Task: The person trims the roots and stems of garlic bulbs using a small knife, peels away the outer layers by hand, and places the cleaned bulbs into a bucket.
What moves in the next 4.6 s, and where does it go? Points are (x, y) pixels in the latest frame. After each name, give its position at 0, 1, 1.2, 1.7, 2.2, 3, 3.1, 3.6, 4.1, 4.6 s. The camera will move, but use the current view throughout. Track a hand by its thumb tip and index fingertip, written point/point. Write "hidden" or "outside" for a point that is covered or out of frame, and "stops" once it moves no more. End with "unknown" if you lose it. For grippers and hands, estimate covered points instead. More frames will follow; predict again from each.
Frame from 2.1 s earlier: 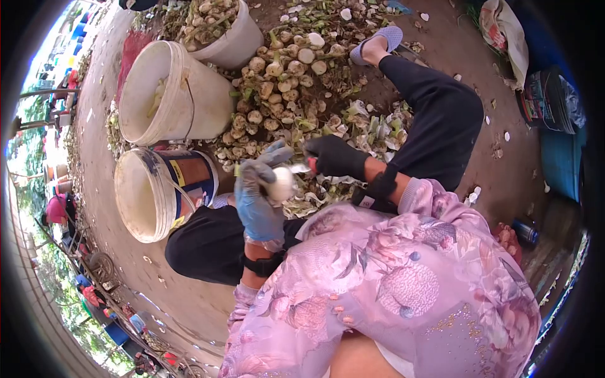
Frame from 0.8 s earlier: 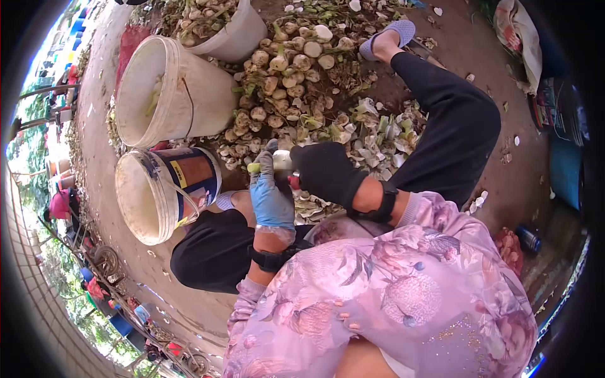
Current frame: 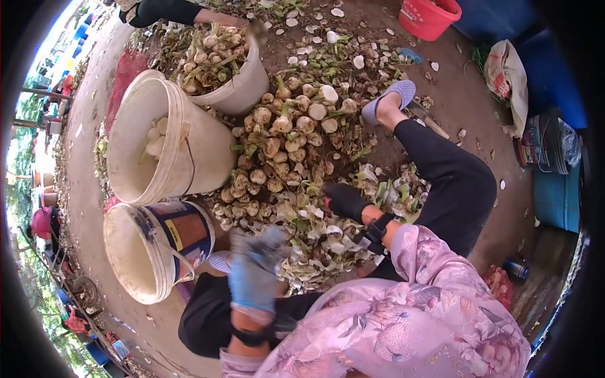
small knife with red handle: (326, 200) (341, 262) (346, 272) (350, 278) (353, 274) (341, 277) (344, 281) (339, 251) (341, 267) (315, 269)
garlic bulb with pale green stem: hidden (313, 261) (319, 278) (317, 283) (315, 278) (318, 288) (320, 289) (312, 286) (319, 279) (296, 258)
left hand: (237, 234)/(263, 241) (329, 266)/(302, 243) (337, 282)/(313, 266) (334, 286)/(310, 265) (323, 270)/(316, 260) (314, 280)/(313, 266) (319, 278)/(313, 270) (279, 281)/(303, 263) (297, 266)/(309, 259) (259, 253)/(283, 239)
right hand: (323, 203)/(322, 192) (324, 256)/(314, 239) (329, 272)/(322, 265) (342, 277)/(331, 268) (344, 289)/(335, 287) (330, 286)/(338, 279) (333, 288)/(340, 288) (332, 257)/(334, 253) (332, 272)/(337, 279) (310, 276)/(307, 274)

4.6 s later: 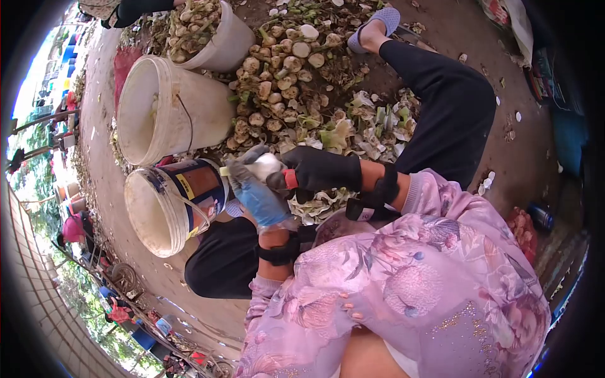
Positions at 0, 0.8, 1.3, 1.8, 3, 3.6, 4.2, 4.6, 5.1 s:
small knife with red handle: (288, 179) (286, 115) (285, 82) (317, 147) (318, 151) (342, 164) (297, 170) (311, 165) (286, 99)
garlic bulb with green stem: hidden hidden (259, 113) (292, 164) (278, 171) (259, 178) (266, 186) (173, 202) hidden
left hand: (227, 164)/(252, 151) (265, 147)/(277, 144) (273, 128)/(244, 115) (311, 166)/(280, 138) (257, 164)/(268, 142) (231, 169)/(249, 154) (259, 186)/(251, 172) (169, 211)/(177, 190) (238, 159)/(260, 154)
right hand: (280, 184)/(284, 187) (294, 92)/(290, 80) (268, 84)/(267, 92) (300, 149)/(298, 149) (298, 166)/(301, 149) (337, 165)/(330, 153) (293, 170)/(293, 167) (312, 168)/(304, 160) (283, 97)/(295, 91)

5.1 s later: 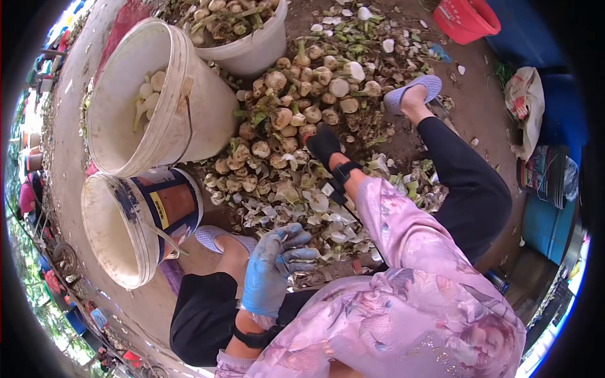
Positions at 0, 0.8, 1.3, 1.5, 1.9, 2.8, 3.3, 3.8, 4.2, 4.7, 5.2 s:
small knife with red handle: (306, 140) (367, 256) (363, 276) (352, 269) (354, 282) (364, 225) (343, 274) (330, 219) (339, 192) (350, 158) (350, 255)
garlic bulb with curved stem: (307, 131) (317, 324) (345, 351) (330, 346) (327, 352) (341, 344) (339, 326) (187, 273) hidden hidden hidden
garlic bulb with white cut base: (355, 71) (355, 71) (355, 71) (355, 71) (355, 71) (355, 71) (355, 71) (355, 71) (350, 99) (338, 150) (320, 256)
left hand: (273, 236)/(296, 228) (316, 269)/(294, 237) (342, 299)/(316, 259) (335, 294)/(306, 259) (322, 283)/(300, 254) (300, 280)/(310, 252) (315, 271)/(312, 251) (178, 252)/(172, 237) (214, 227)/(244, 210) (300, 224)/(291, 207) (339, 268)/(319, 241)
right hand: (304, 137)/(317, 133) (347, 250)/(336, 236) (346, 278)/(346, 264) (333, 271)/(335, 255) (337, 278)/(330, 272) (360, 217)/(360, 201) (334, 280)/(332, 274) (324, 221)/(318, 211) (356, 84)/(353, 57) (341, 151)/(340, 141) (331, 257)/(337, 246)

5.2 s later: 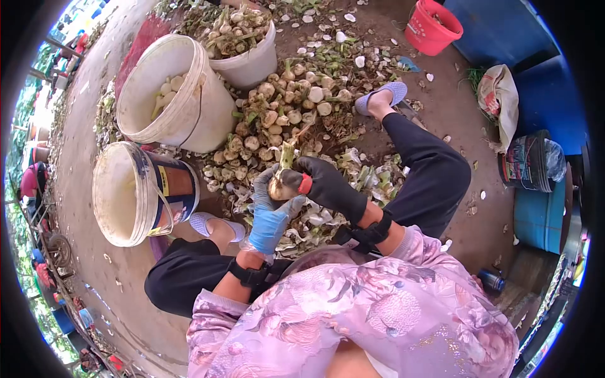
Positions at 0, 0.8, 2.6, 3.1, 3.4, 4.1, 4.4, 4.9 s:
small knife with red handle: (304, 183) (314, 188) (293, 170) (297, 156) (299, 148) (308, 192) (305, 185) (309, 185)
garlic bulb with white cut base: (282, 185) (261, 201) (117, 180) hidden hidden hidden hidden hidden
garlic bulb with thick green stem: (316, 94) (316, 94) (316, 94) (312, 97) (287, 142) (270, 197) (254, 198) (266, 197)
left hand: (296, 195)/(279, 169) (240, 178)/(282, 189) (138, 190)/(140, 170) (238, 159)/(247, 159) (266, 165)/(264, 163) (288, 207)/(270, 179) (236, 182)/(271, 182) (257, 184)/(261, 177)
right hand: (287, 177)/(296, 181) (299, 211)/(294, 203) (292, 169)/(290, 160) (317, 100)/(316, 87) (291, 148)/(292, 134) (292, 191)/(289, 189) (292, 191)/(284, 189) (304, 192)/(296, 191)

